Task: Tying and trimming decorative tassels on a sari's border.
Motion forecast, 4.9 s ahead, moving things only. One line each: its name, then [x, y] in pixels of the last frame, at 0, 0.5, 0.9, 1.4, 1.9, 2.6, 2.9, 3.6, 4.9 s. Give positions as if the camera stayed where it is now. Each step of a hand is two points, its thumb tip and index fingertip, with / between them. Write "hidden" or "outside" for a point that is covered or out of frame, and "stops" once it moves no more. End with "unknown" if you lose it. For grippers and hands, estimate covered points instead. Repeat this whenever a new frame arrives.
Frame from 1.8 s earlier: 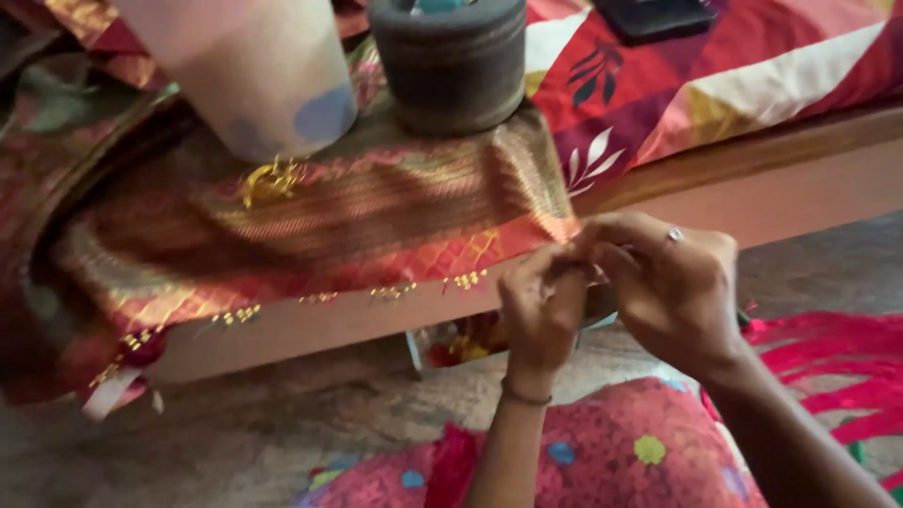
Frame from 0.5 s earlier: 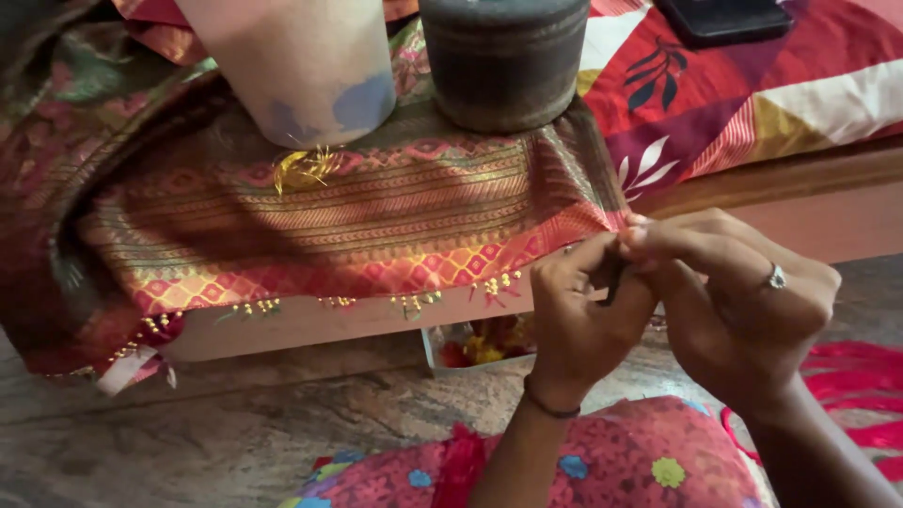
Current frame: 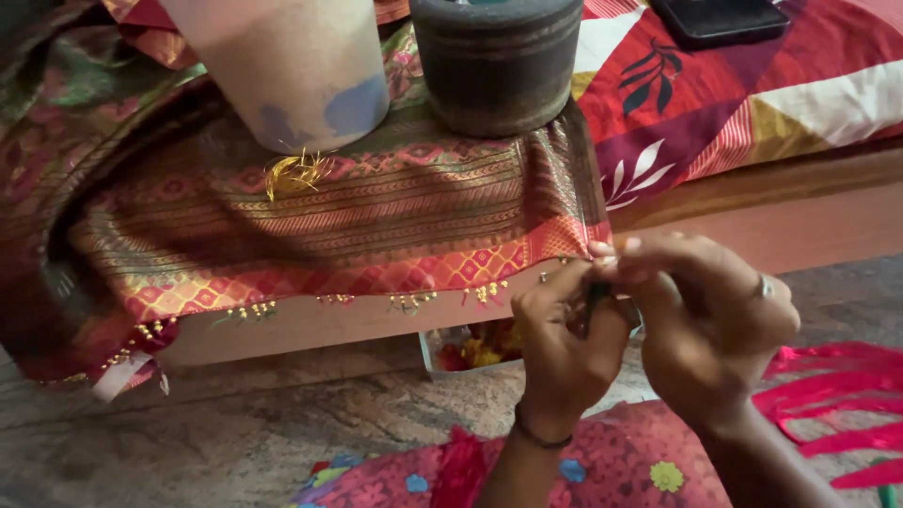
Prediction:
green silk thread bundle: [594, 299] [586, 308] [581, 305] [576, 301] [570, 297] [587, 321] [586, 304] hidden [628, 363]
long metal needle: hidden hidden hidden hidden hidden [618, 311] [634, 323] [621, 309] hidden
left hand: [611, 289]/[633, 271] [611, 298]/[629, 273] [595, 284]/[623, 259] [607, 289]/[624, 281] [598, 272]/[612, 270] [587, 320]/[569, 295] [571, 319]/[556, 296] [576, 313]/[570, 308] [609, 295]/[635, 275]
right hand: [635, 257]/[635, 245] [635, 249]/[631, 232] [625, 262]/[620, 246] [624, 284]/[630, 281] [611, 260]/[599, 231] [628, 319]/[624, 303] [628, 322]/[630, 310] [619, 312]/[623, 300] [645, 274]/[643, 270]

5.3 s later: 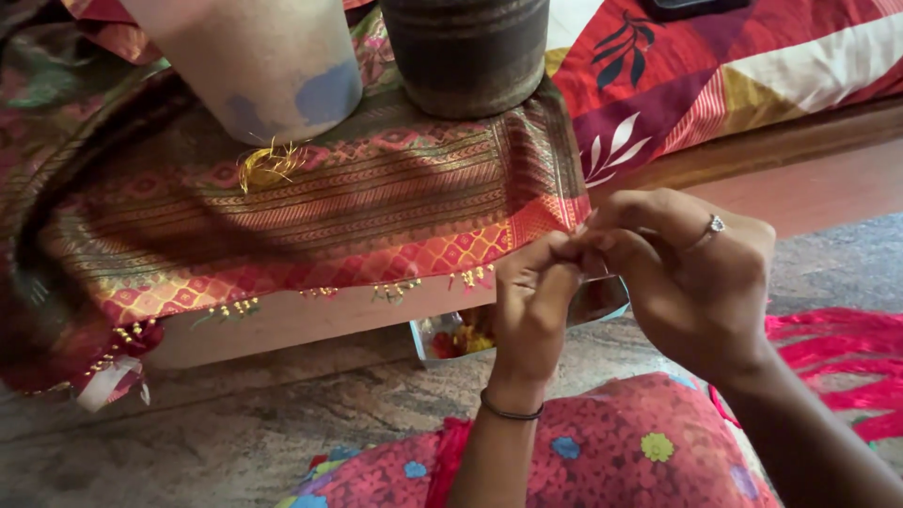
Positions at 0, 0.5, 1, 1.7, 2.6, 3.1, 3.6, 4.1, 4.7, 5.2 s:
green silk thread bundle: [590, 338] [578, 348] [608, 347] hidden hidden [573, 371] [610, 350] [626, 356] [630, 355] [649, 330]
long metal needle: [605, 267] [614, 267] [643, 211] hidden hidden [591, 354] [605, 315] [658, 320] [623, 315] [620, 313]
left hand: [572, 262]/[602, 262] [587, 269]/[611, 267] [600, 260]/[621, 249] [621, 278]/[635, 263] [617, 278]/[636, 269] [570, 373]/[550, 355] [605, 323]/[595, 301] [556, 264]/[557, 261] [557, 311]/[561, 299] [557, 313]/[560, 304]
right hand: [606, 230]/[600, 218] [630, 238]/[630, 232] [625, 229]/[591, 191] [638, 247]/[634, 245] [675, 254]/[661, 254] [607, 326]/[587, 304] [647, 324]/[637, 285] [653, 341]/[650, 312] [615, 312]/[611, 309] [604, 308]/[602, 305]

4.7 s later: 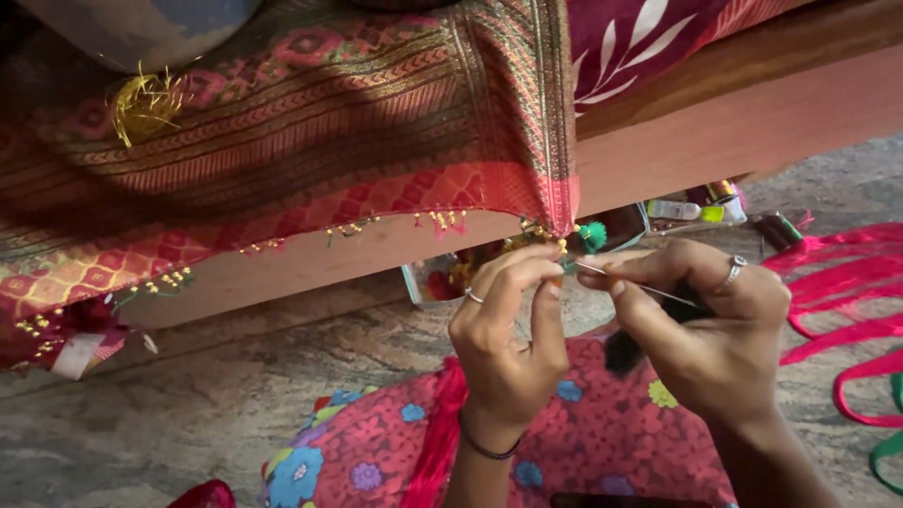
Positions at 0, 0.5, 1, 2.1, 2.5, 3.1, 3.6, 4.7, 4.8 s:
green silk thread bundle: [642, 336] [668, 307] [666, 307] [657, 293] [654, 294] [667, 292] [649, 297] [638, 292] [639, 292]
long metal needle: [635, 284] [630, 284] [625, 287] [609, 275] [609, 272] [619, 273] [602, 276] stops
left hand: [548, 280]/[552, 266] [547, 284]/[551, 272] [549, 288]/[551, 272] [536, 290]/[536, 273] [540, 288]/[543, 270] [536, 290]/[539, 269] [535, 288]/[555, 226] [534, 289]/[548, 248] [532, 290]/[545, 258]
right hand: [625, 280]/[620, 276] [609, 277]/[607, 274] [610, 280]/[606, 278] [594, 276]/[587, 266] [599, 273]/[592, 268] [604, 272]/[601, 266] [588, 274]/[585, 267] stops

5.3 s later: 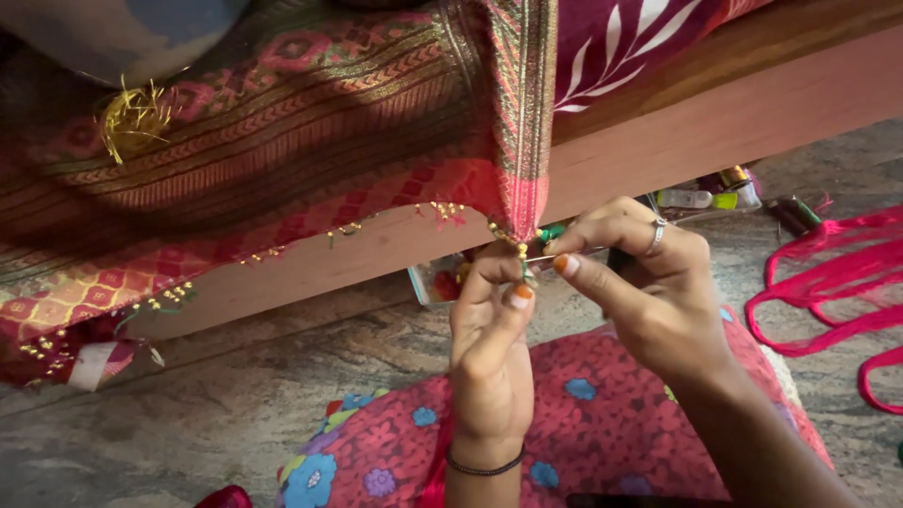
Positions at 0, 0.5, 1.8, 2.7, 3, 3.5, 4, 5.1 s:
green silk thread bundle: [621, 262] [588, 290] hidden [548, 322] [545, 319] [533, 336] [585, 283] hidden
left hand: [519, 291]/[522, 274] [540, 294]/[536, 277] [520, 289]/[515, 269] [531, 222]/[553, 254] [513, 215]/[537, 251] [527, 287]/[510, 275] [535, 258]/[532, 246] [550, 267]/[546, 268]
right hand: [563, 270]/[560, 255] [570, 258]/[563, 247] [553, 277]/[590, 262] [558, 290]/[560, 265] [555, 296]/[567, 274] [566, 280]/[598, 223] [608, 245]/[607, 225] [584, 260]/[573, 256]

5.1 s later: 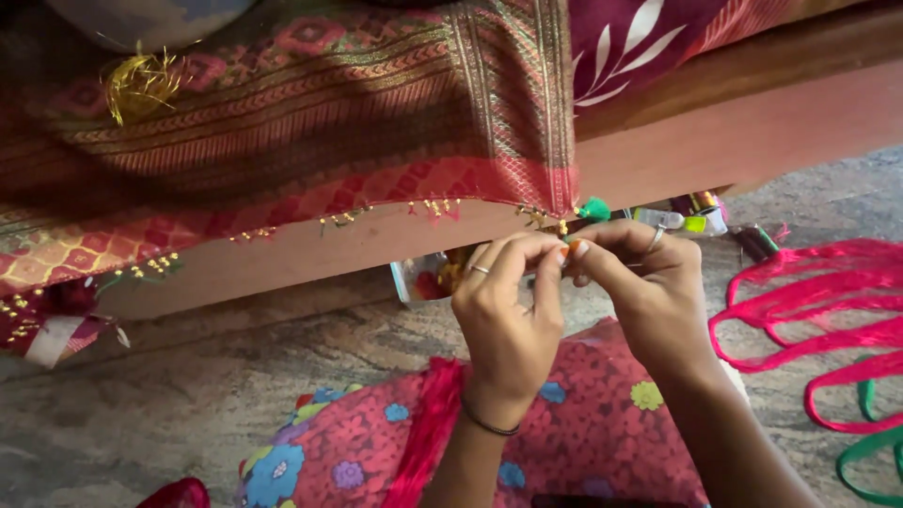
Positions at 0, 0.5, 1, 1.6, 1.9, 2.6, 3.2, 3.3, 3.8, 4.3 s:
green silk thread bundle: hidden hidden [563, 298] [582, 296] [632, 260] [606, 262] [585, 265] [590, 270] [588, 291] [584, 264]
left hand: [555, 246]/[551, 247] [550, 264]/[547, 256] [563, 243]/[567, 237] [554, 244]/[557, 246] [564, 250]/[559, 253] [561, 255]/[554, 254] [563, 253]/[555, 249] [564, 253]/[556, 250] [563, 256]/[558, 248] [567, 209]/[599, 211]
right hand: [583, 247]/[573, 244] [578, 249]/[565, 240] [569, 258]/[564, 252] [596, 252]/[582, 225] [596, 234]/[587, 221] [588, 230]/[581, 218] [589, 227]/[584, 217] [592, 227]/[585, 219] [598, 250]/[587, 235] [606, 250]/[596, 241]

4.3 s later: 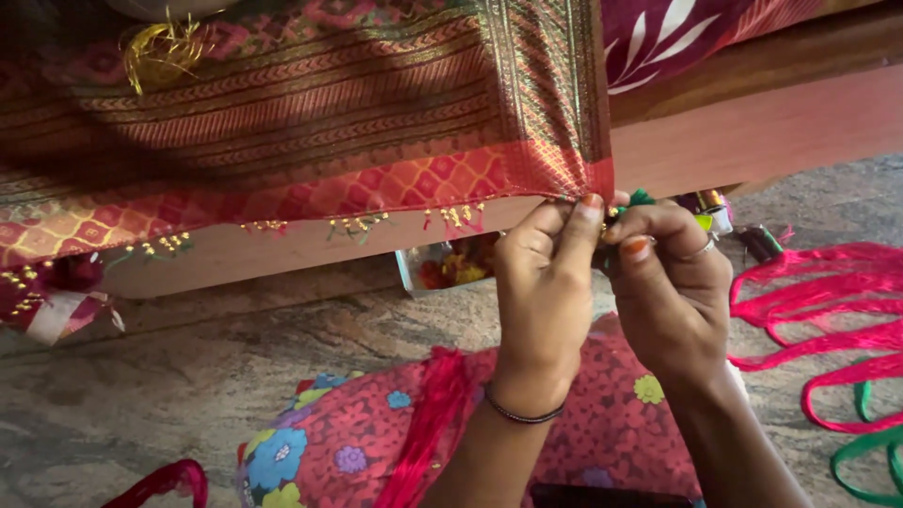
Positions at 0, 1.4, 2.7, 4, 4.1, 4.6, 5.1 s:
green silk thread bundle: [605, 258] hidden [589, 226] [604, 266] [553, 227] [596, 236] [594, 242]
long metal needle: hidden hidden hidden hidden [616, 127] [644, 42] [655, 5]
left hand: [591, 201]/[624, 205] [622, 220]/[644, 191] [624, 224]/[636, 209] [588, 214]/[620, 181] [579, 204]/[609, 185] [581, 221]/[615, 227] [584, 223]/[619, 240]
right hand: [629, 244]/[619, 235] [648, 191]/[653, 178] [688, 198]/[692, 194] [637, 135]/[611, 122] [619, 156]/[591, 142] [624, 78]/[602, 87] [646, 19]/[620, 33]

